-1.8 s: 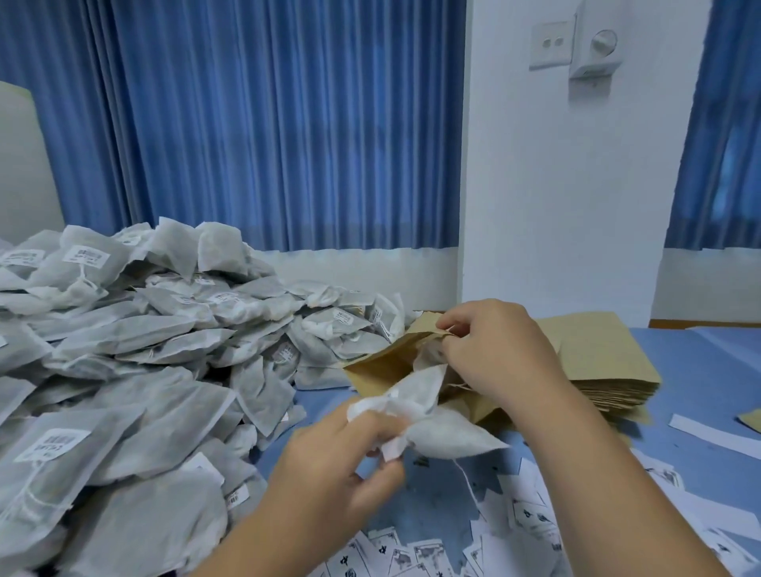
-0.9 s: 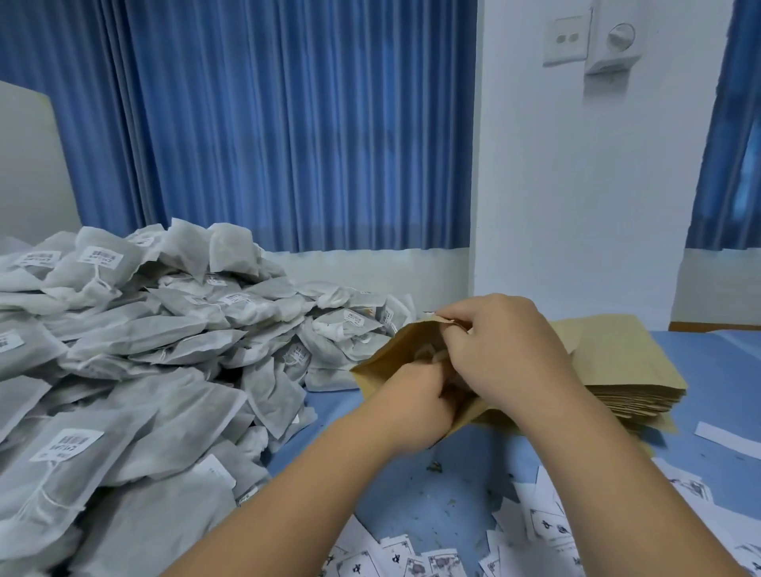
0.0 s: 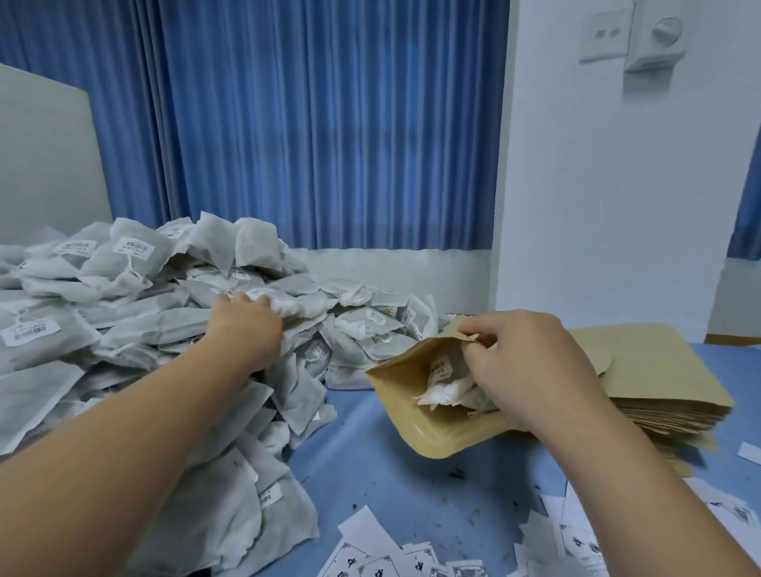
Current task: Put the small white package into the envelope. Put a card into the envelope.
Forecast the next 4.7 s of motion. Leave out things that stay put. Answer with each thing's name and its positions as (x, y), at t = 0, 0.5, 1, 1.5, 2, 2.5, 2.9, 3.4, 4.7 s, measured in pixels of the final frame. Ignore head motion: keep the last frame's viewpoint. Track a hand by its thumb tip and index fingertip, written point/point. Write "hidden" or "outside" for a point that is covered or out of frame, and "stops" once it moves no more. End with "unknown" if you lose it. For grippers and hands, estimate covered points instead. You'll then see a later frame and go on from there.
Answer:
kraft paper envelope: (446, 387) (449, 383) (460, 364) (463, 349) (486, 380) (490, 384) (535, 369) (556, 355) (558, 416)
small white sachet: (279, 305) (322, 311) (448, 395) (479, 359) (476, 391) (483, 403) (508, 379) (535, 341) (547, 407)
left hand: (281, 329)/(272, 311) (307, 334)/(308, 316) (422, 416)/(431, 422) (460, 401)/(476, 406) (450, 346)/(458, 329) (454, 373)/(497, 374) (474, 360)/(511, 346) (489, 350)/(529, 342) (497, 388)/(517, 358)
right hand: (478, 346)/(455, 346) (480, 341)/(456, 341) (481, 344)/(461, 339) (493, 336)/(468, 340) (517, 346)/(500, 342) (509, 360)/(473, 337) (513, 446)/(480, 423) (524, 419)/(519, 391) outside

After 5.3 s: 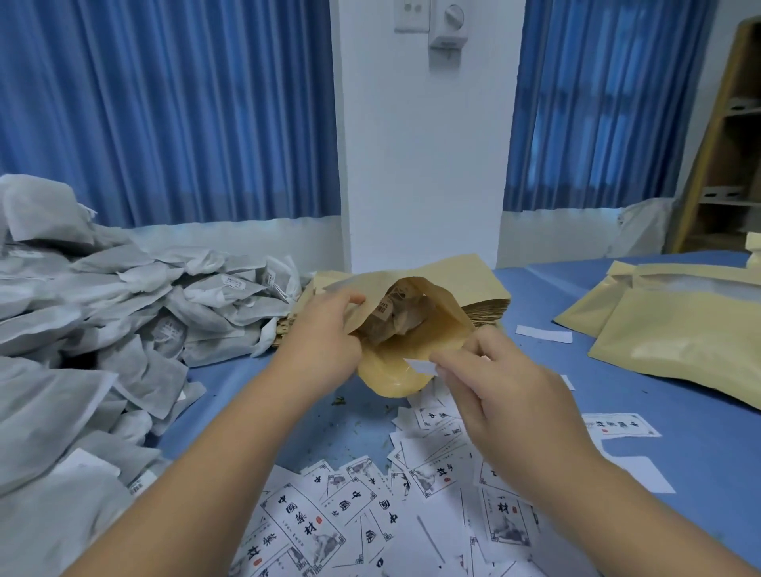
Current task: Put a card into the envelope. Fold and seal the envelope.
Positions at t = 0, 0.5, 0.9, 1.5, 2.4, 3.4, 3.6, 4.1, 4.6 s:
kraft paper envelope: (404, 321) (403, 311) (404, 307) (410, 315) (366, 375) (388, 465) (396, 477) (405, 470) (386, 469)
small white sachet: (395, 313) (398, 311) (401, 310) (401, 312) (368, 359) hidden hidden hidden hidden
white printed card: (423, 368) (414, 359) (407, 353) (398, 346) (374, 414) (389, 530) (392, 542) hidden hidden
left hand: (342, 341)/(366, 293) (354, 343)/(373, 297) (359, 329)/(380, 292) (358, 326)/(377, 286) (251, 418)/(321, 351) outside/(307, 458) outside/(370, 465) (359, 554)/(414, 478) outside/(396, 520)
right hand: (455, 383)/(444, 385) (405, 356)/(395, 331) (393, 356)/(389, 356) (443, 386)/(433, 378) (450, 420)/(437, 416) (478, 553)/(410, 534) (523, 576)/(493, 554) (513, 560)/(440, 528) (497, 549)/(447, 551)

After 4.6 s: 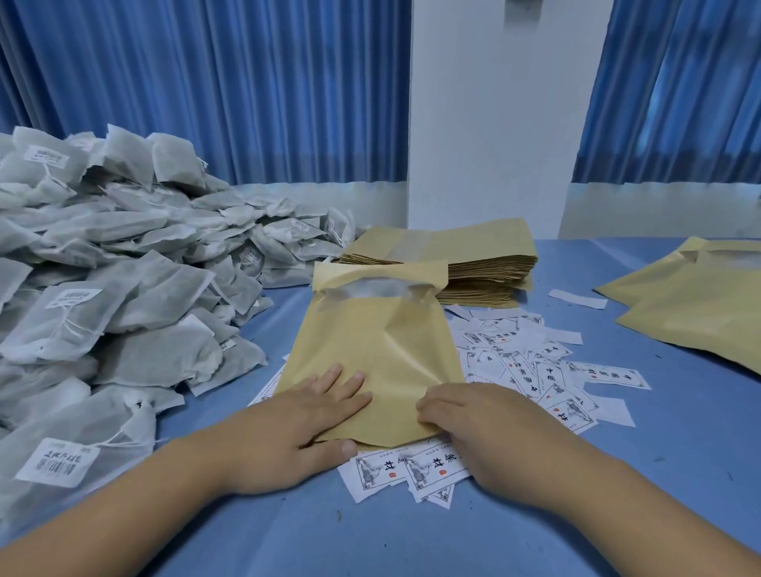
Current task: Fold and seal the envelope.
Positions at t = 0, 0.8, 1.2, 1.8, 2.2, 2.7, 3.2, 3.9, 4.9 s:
kraft paper envelope: (378, 355) (374, 344) (381, 343) (381, 343) (388, 346) (402, 339) (406, 339) (402, 327) (416, 346)
left hand: (358, 448)/(380, 388) (344, 431)/(344, 421) (296, 389)/(298, 393) (287, 384)/(283, 393) (315, 422)/(320, 413) (375, 416)/(361, 411) (384, 416)/(378, 402) (315, 383)/(320, 376) (362, 375)/(375, 351)
right hand: (452, 424)/(415, 418) (443, 390)/(426, 387) (471, 385)/(465, 381) (473, 387)/(467, 384) (471, 403)/(458, 399) (459, 407)/(456, 412) (450, 395)/(448, 403) (481, 366)/(477, 362) (481, 415)/(447, 398)

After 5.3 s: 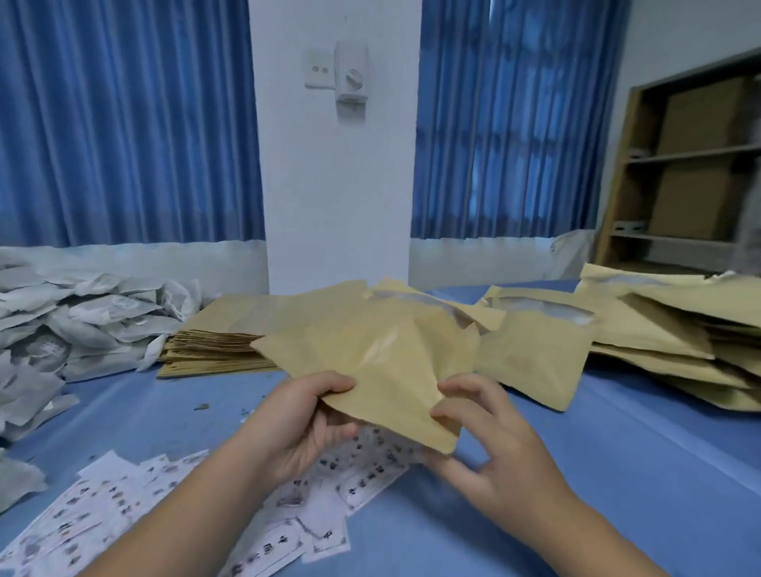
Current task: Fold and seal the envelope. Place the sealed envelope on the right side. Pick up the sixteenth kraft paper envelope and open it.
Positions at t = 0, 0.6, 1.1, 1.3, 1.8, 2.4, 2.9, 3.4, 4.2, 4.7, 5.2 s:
kraft paper envelope: (386, 363) (631, 274) (662, 262) (662, 268) (662, 268) hidden hidden hidden hidden hidden hidden
kraft paper envelope: (262, 313) (262, 313) (262, 313) (262, 313) (262, 313) (262, 313) (290, 314) (277, 299) (241, 349) (282, 333) (278, 329)
left hand: (357, 390)/(368, 388) (562, 305)/(546, 294) (543, 313)/(545, 309) (526, 305)/(529, 302) (458, 316)/(462, 313) (195, 396)/(204, 389) (196, 395)/(209, 391) (209, 382)/(222, 376) (170, 348)/(202, 357) (228, 361)/(237, 366) (209, 346)/(231, 350)
right hand: (418, 450)/(432, 420) (653, 310)/(644, 308) (676, 278)/(685, 274) (652, 306)/(660, 290) (531, 317)/(517, 317) (344, 339)/(328, 317) (363, 332)/(345, 328) (292, 284)/(284, 281) (249, 366)/(216, 372) (240, 364)/(252, 365) (210, 353)/(216, 353)

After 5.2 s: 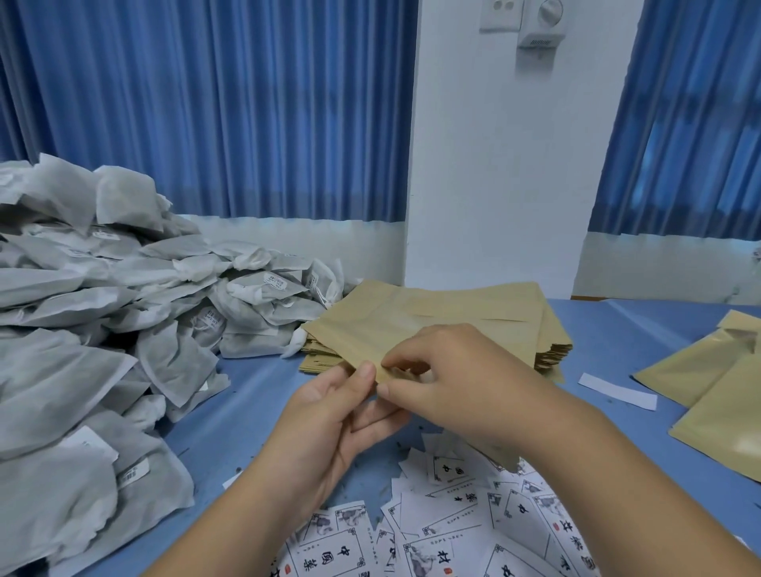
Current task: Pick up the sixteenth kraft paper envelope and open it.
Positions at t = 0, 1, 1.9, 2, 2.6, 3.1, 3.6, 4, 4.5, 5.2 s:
kraft paper envelope: (434, 339) (438, 334) (427, 337) (427, 338) (418, 344) (417, 355) (415, 345) (409, 350) (405, 376) (424, 357)
left hand: (373, 367)/(393, 371) (384, 376)/(403, 381) (386, 380)/(401, 369) (383, 387)/(401, 384) (380, 393)/(408, 384) (387, 391)/(406, 366) (372, 388)/(391, 367) (371, 398)/(385, 388) (366, 423)/(366, 410) (337, 411)/(338, 394)
right hand: (375, 379)/(378, 376) (387, 360)/(394, 373) (379, 367)/(394, 377) (377, 368)/(392, 377) (387, 364)/(401, 373) (400, 360)/(418, 375) (367, 366)/(374, 369) (383, 392)/(383, 394) (421, 329)/(413, 344) (387, 395)/(380, 364)

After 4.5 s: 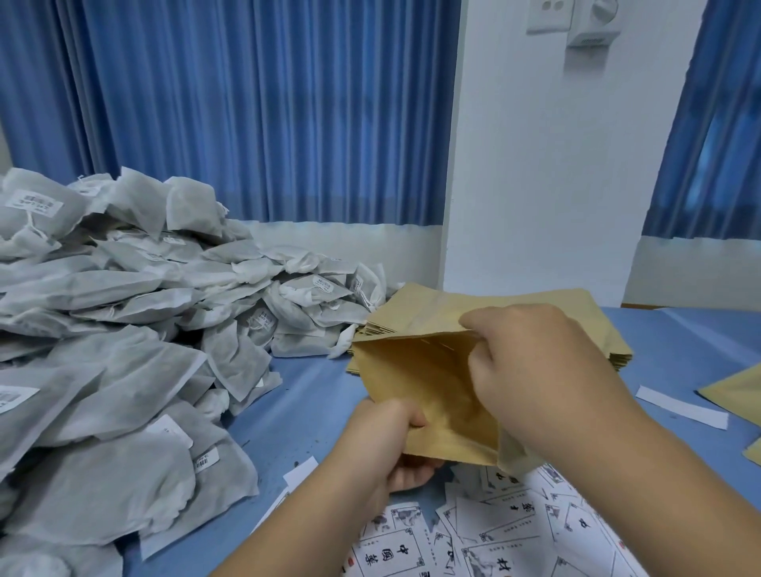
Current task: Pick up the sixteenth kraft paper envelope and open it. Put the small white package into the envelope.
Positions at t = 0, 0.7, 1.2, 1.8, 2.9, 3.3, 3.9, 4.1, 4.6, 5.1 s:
kraft paper envelope: (452, 381) (474, 362) (448, 349) (412, 328) (416, 316) (414, 327) (431, 319) (432, 318) (457, 319) (446, 323)
small white sachet: hidden hidden (273, 247) (273, 247) (303, 263) (287, 266) (321, 255) (356, 263) (405, 323) (408, 333)
left hand: (420, 426)/(418, 413) (393, 412)/(392, 395) (401, 388)/(408, 356) (366, 345)/(377, 343) (282, 278)/(311, 251) (266, 260)/(285, 254) (316, 272)/(292, 267) (344, 282)/(322, 276) (378, 334)/(385, 344) (380, 314)/(407, 329)
right hand: (483, 335)/(474, 349) (451, 398)/(453, 367) (470, 305)/(443, 308) (431, 287)/(415, 292) (422, 292)/(410, 288) (424, 300)/(410, 297) (445, 289)/(419, 277) (442, 291)/(418, 286) (434, 299)/(421, 284) (439, 305)/(407, 291)

